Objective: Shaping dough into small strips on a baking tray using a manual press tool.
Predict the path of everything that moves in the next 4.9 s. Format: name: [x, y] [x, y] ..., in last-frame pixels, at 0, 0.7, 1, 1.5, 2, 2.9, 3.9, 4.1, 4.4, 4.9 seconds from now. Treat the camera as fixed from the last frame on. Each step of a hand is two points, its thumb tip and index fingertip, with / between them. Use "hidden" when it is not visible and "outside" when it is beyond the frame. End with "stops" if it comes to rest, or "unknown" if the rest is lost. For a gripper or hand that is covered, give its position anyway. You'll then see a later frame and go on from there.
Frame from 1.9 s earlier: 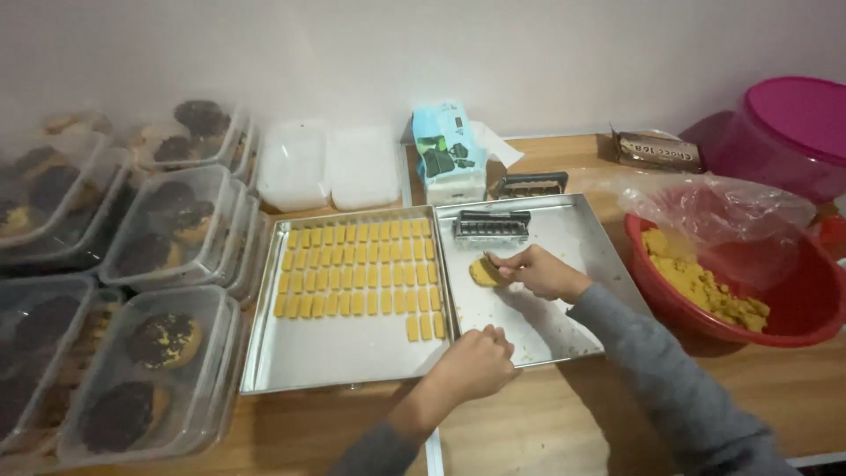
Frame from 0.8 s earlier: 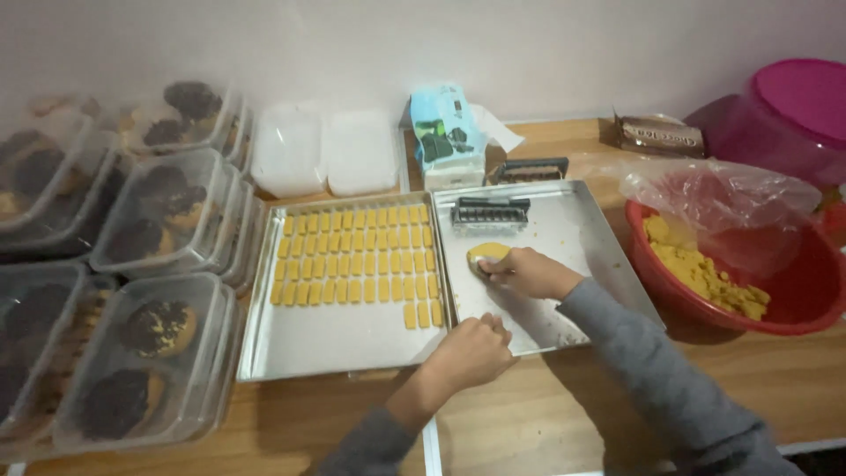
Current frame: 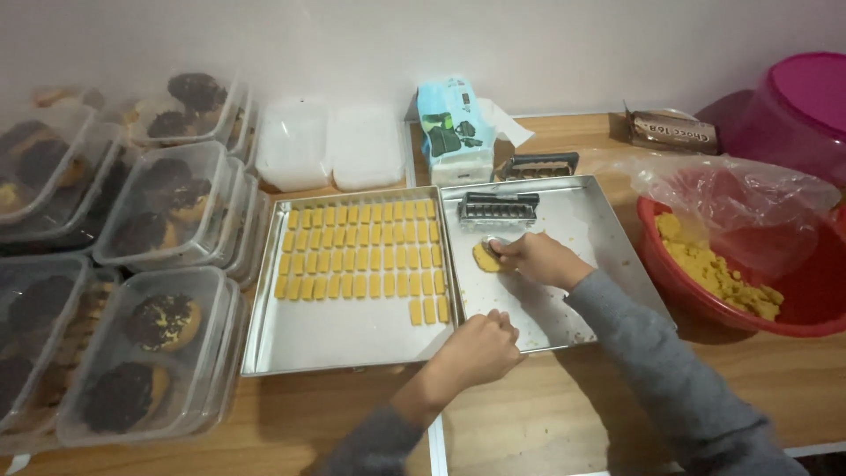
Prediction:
right hand: [502, 262]/[492, 251] [511, 277]/[504, 268] [504, 262]/[492, 250] [500, 255]/[493, 259] [508, 263]/[498, 255] [506, 261]/[498, 252] [491, 268]/[482, 260] [485, 272]/[477, 260] [513, 265]/[503, 253] [519, 264]/[504, 254]

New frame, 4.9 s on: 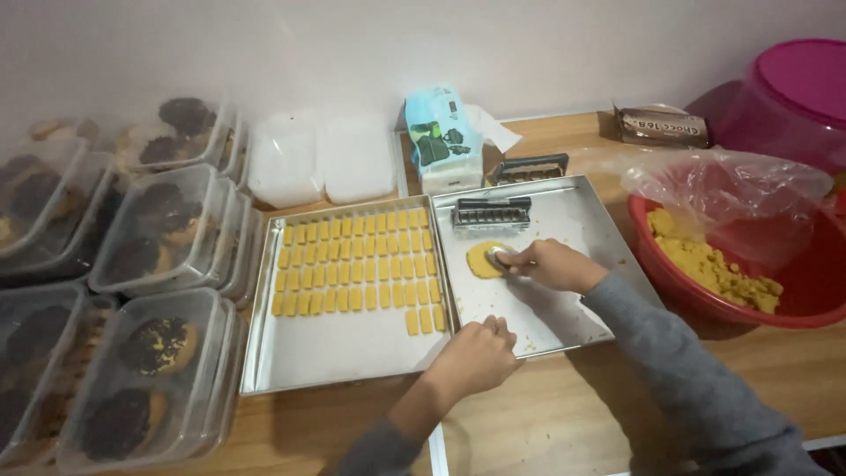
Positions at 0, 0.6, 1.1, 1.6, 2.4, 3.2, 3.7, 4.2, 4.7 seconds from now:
metal spoon: [501, 258] [548, 245] [566, 243] hidden hidden [553, 224] stops
metal strip cutter press with black handle: [492, 213] [492, 213] [492, 213] [492, 213] [507, 245] [503, 254] stops
left hand: [505, 357]/[504, 361] [520, 358]/[499, 346] stops
right hand: [512, 269]/[497, 259] [555, 260]/[545, 240] [576, 257]/[565, 244] [545, 221]/[538, 201] [522, 236]/[509, 227] [513, 247]/[506, 237] stops

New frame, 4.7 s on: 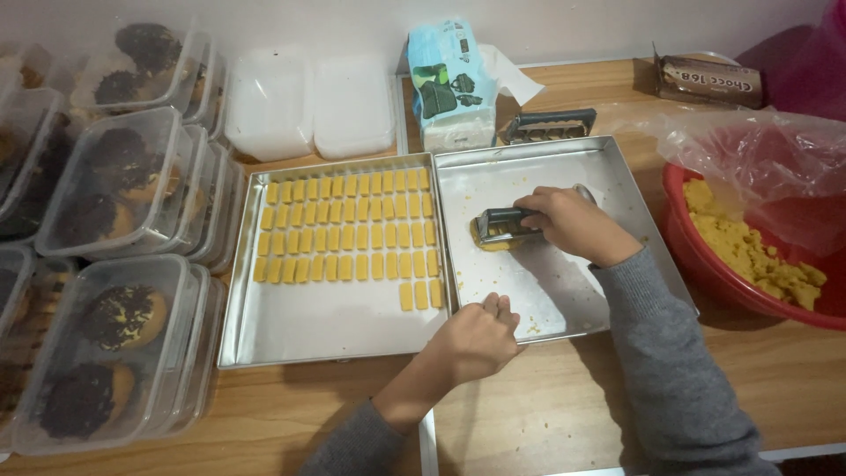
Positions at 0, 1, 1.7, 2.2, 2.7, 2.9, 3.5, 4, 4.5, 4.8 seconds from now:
right hand: [525, 219]/[516, 205] [526, 220]/[517, 206] [497, 195]/[523, 227] [503, 192]/[527, 228] [514, 187]/[538, 224] [509, 186]/[529, 225] [504, 190]/[527, 229] [506, 190]/[525, 229] [503, 194]/[525, 231] [498, 195]/[521, 231]

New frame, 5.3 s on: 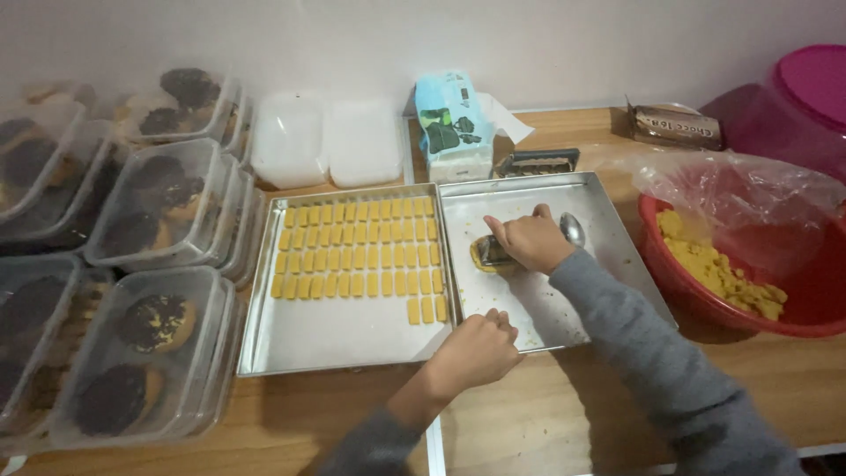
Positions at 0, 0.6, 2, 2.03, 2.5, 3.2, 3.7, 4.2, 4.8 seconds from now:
metal spoon: [575, 235] [575, 235] [575, 235] [575, 235] [578, 239] [582, 244] [604, 206] [566, 212] [557, 213]
metal strip cutter press with black handle: [508, 251] [511, 248] [512, 197] [509, 197] [489, 204] [497, 206] stops
right hand: [491, 220]/[512, 249] [504, 245]/[507, 242] [509, 189]/[504, 183] [506, 190]/[501, 188] [495, 200]/[474, 188] [591, 262]/[590, 265] [590, 211]/[596, 215] [556, 211]/[564, 204] [547, 213]/[554, 206]

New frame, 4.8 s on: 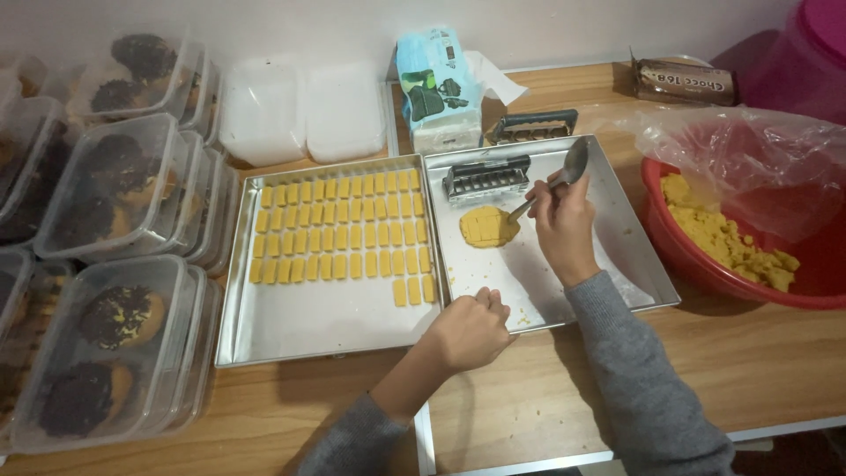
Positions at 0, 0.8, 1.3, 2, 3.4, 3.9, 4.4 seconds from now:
metal spoon: [550, 185] [547, 185] [547, 185] [530, 188] [530, 184] stops
right hand: [542, 184]/[550, 176] [537, 187]/[543, 182] [539, 187]/[545, 181] [523, 191]/[526, 192] [527, 187]/[526, 182] stops

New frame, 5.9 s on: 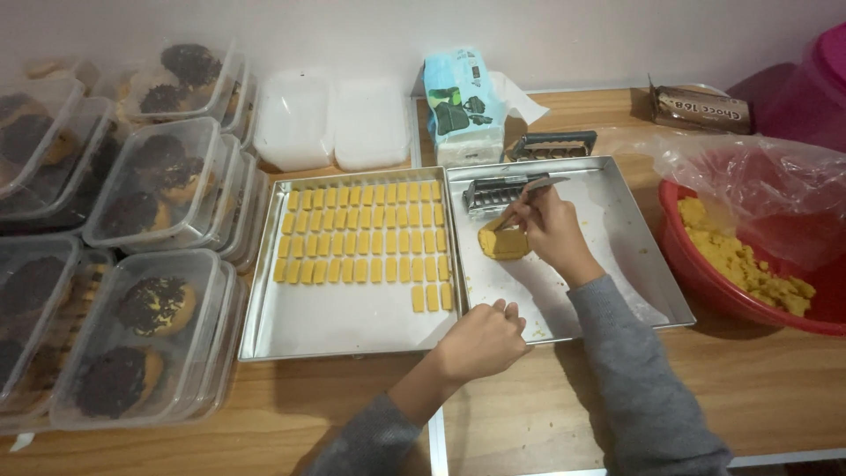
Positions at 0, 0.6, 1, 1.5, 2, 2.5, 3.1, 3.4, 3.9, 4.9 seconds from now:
metal spoon: [521, 201] [516, 199] [504, 208] [503, 211] [505, 216] [516, 205] [505, 212] stops
small yellow dough offcut: [485, 241] [483, 238] [475, 239] [480, 264] stops
right hand: [519, 204]/[520, 201] [510, 204]/[509, 199] [496, 208]/[497, 206] [489, 218]/[494, 207] [493, 224]/[497, 218] [502, 212]/[505, 207] [492, 222]/[497, 215] [492, 224]/[495, 216] [495, 229]/[497, 219] [487, 231]/[494, 221]

